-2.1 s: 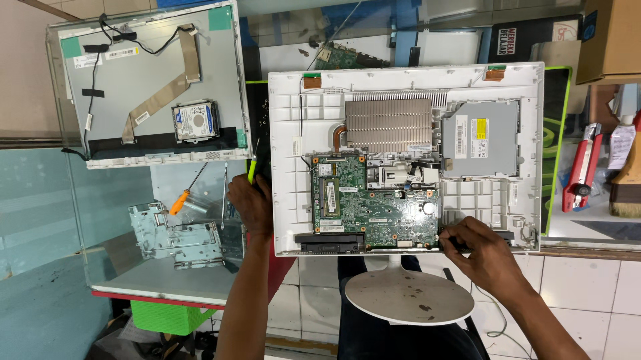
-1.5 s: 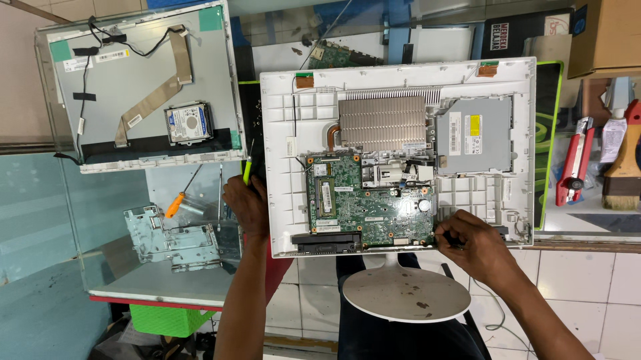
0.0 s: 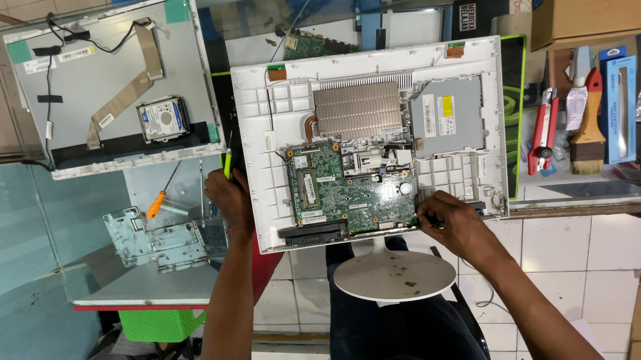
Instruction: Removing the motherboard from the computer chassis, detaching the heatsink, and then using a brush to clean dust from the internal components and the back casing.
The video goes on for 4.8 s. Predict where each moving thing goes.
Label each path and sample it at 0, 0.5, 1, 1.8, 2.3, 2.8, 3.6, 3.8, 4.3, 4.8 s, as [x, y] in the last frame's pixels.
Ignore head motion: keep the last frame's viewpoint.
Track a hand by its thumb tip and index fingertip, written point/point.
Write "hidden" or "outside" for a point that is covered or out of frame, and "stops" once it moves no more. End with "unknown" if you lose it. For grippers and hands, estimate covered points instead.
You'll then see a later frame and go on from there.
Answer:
left hand: [232, 170]/[229, 174] [257, 182]/[248, 193] [249, 178]/[245, 186] stops

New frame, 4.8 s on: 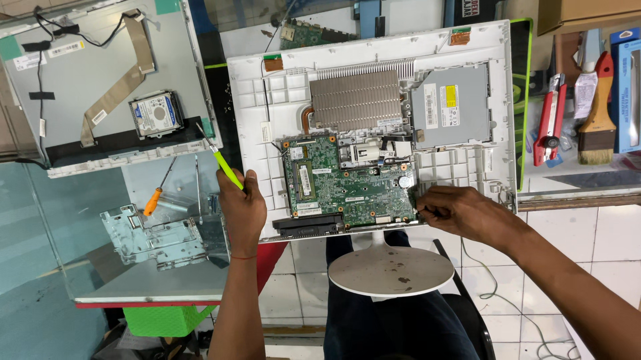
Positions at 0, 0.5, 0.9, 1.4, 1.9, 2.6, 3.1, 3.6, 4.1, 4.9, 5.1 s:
white computer chassis: [376, 134] [373, 133] [363, 137] [370, 135] [370, 134] [372, 134] [366, 131] [365, 130] [367, 126] [361, 127] [360, 127]
left hand: [246, 172]/[242, 180] [245, 172]/[242, 179] [240, 175]/[240, 183] [262, 172]/[250, 181] [264, 172]/[252, 179] [261, 174]/[255, 184] [267, 172]/[262, 184] [272, 173]/[265, 185] [276, 171]/[268, 183] [274, 164]/[266, 178] [274, 165]/[266, 179]
right hand: [426, 213]/[433, 217] [427, 216]/[430, 217] [421, 181]/[423, 180] [412, 180]/[420, 178] [419, 177]/[424, 176] [417, 175]/[422, 173] [344, 138]/[342, 134] [374, 121]/[358, 66] [372, 136]/[363, 73] [371, 136]/[358, 62] [373, 139]/[359, 63]

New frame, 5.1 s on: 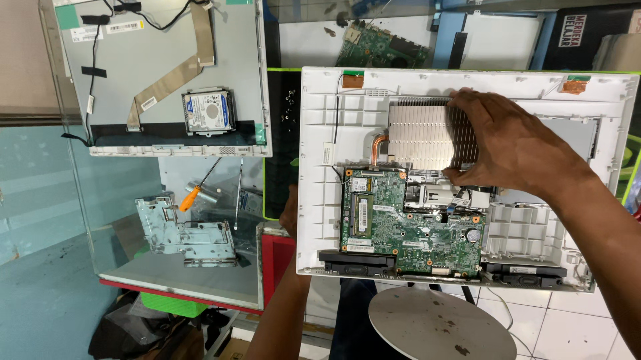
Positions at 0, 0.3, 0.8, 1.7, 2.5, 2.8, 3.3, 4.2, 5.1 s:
lime green screwdriver: hidden hidden hidden [304, 191] [321, 178] [327, 176] hidden hidden hidden
white computer chassis: [456, 179] [453, 178] [448, 177] [440, 177] stops
left hand: [328, 186]/[316, 198] [327, 184]/[316, 197] [327, 186]/[315, 200] [305, 206]/[294, 193] [316, 180]/[316, 176] [318, 181]/[321, 174] [306, 182]/[317, 182] [315, 179]/[318, 187] [309, 179]/[315, 187]
right hand: [451, 182]/[454, 94] [454, 182]/[453, 95] [439, 182]/[436, 108] [352, 189]/[350, 173] [349, 182]/[348, 169] [348, 181]/[343, 174] [348, 183]/[343, 172] [350, 182]/[349, 175] [351, 183]/[344, 172]

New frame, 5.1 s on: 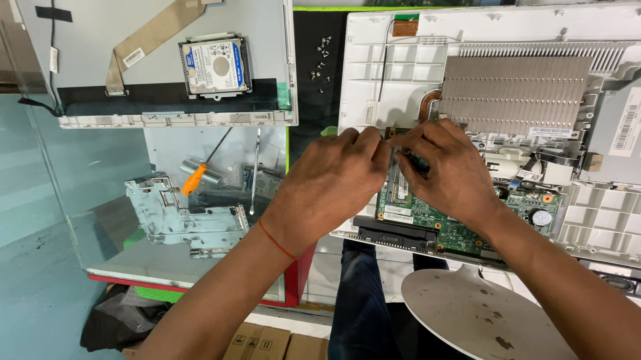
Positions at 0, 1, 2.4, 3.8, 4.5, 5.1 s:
lime green screwdriver: hidden hidden hidden [372, 133] [320, 90] [423, 127]
small clear plastic retainer: hidden hidden hidden [393, 151] [349, 128] [316, 111]
left hand: [358, 149]/[367, 159] [372, 136]/[391, 127] [373, 141]/[391, 135] [392, 153]/[364, 166] [324, 114]/[312, 117] [394, 145]/[391, 131]
right hand: [401, 155]/[394, 141] [401, 153]/[406, 141] [396, 157]/[406, 137] [399, 175]/[404, 144] [420, 138]/[413, 131] [414, 139]/[419, 140]

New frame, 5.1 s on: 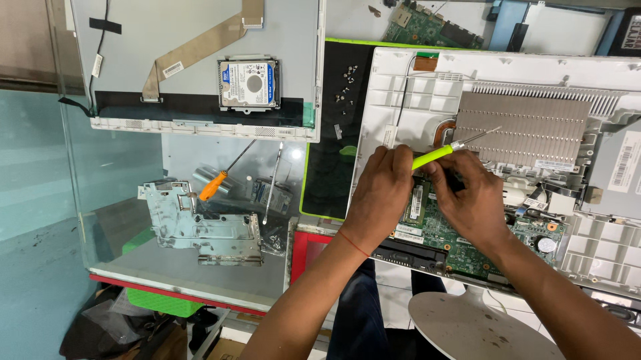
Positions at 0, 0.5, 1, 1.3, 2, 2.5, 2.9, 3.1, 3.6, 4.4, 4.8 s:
lime green screwdriver: [439, 153] [436, 149] [455, 164] [430, 150] [418, 154] [391, 125] [401, 139] [397, 139] [381, 113] [398, 117] [357, 113]
small Wi-Fi card with antenna wire: hidden hidden hidden hidden [407, 171] [388, 163] [386, 157] [386, 154] [384, 147] [403, 155] [384, 138]
left hand: [410, 168]/[409, 155] [409, 168]/[409, 152] [406, 168]/[427, 153] [400, 164]/[404, 153] [409, 179]/[398, 160] [392, 162]/[382, 151] [390, 179]/[385, 159] [384, 175]/[380, 156] [369, 148]/[368, 135] [388, 159]/[382, 143] [375, 149]/[367, 143]
right hand: [430, 163]/[434, 165] [424, 173]/[429, 161] [447, 171]/[447, 145] [446, 169]/[445, 146] [429, 175]/[424, 154] [423, 183]/[422, 148] [422, 184]/[422, 148] [421, 185]/[421, 148] [420, 186]/[421, 148] [420, 185]/[420, 149] [421, 179]/[421, 150]

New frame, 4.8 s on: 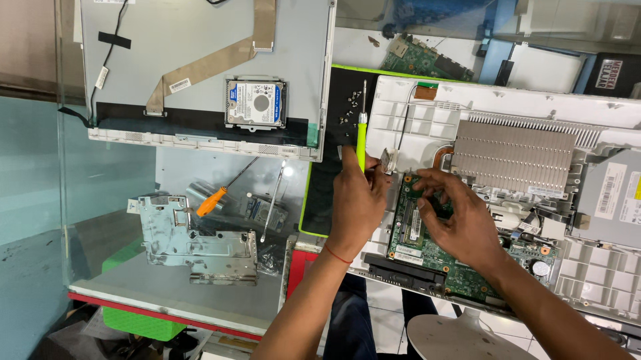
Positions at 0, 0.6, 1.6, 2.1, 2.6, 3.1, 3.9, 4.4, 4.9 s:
lime green screwdriver: [362, 135] [370, 156] [383, 172] [365, 174] [344, 185] [353, 187] hidden hidden hidden
white computer chassis: [507, 203] [507, 203] [508, 201] [510, 207] [509, 205] [520, 209] [545, 207] [542, 207] [538, 207]
green motherboard with finned heatsink: [483, 201] [483, 201] [483, 201] [483, 201] [483, 201] [483, 201] [510, 215] [503, 215] [505, 212]
small Wi-Fi card with antenna wire: [387, 160] [399, 165] [422, 173] [420, 178] [417, 183] [417, 183] hidden hidden hidden
left hand: [378, 170]/[370, 164] [376, 174]/[363, 163] [383, 199]/[373, 200] [382, 205]/[365, 205] [334, 202]/[333, 207] [344, 200]/[333, 198] [468, 184]/[477, 142] [474, 199]/[499, 133] [466, 196]/[505, 138]
right hand: [423, 201]/[423, 173] [400, 176]/[403, 176] [416, 177]/[424, 182] [407, 146]/[412, 156] [475, 198]/[449, 179] [639, 196]/outside [577, 252]/[640, 172] [582, 246]/[632, 168] [578, 247]/[627, 169]

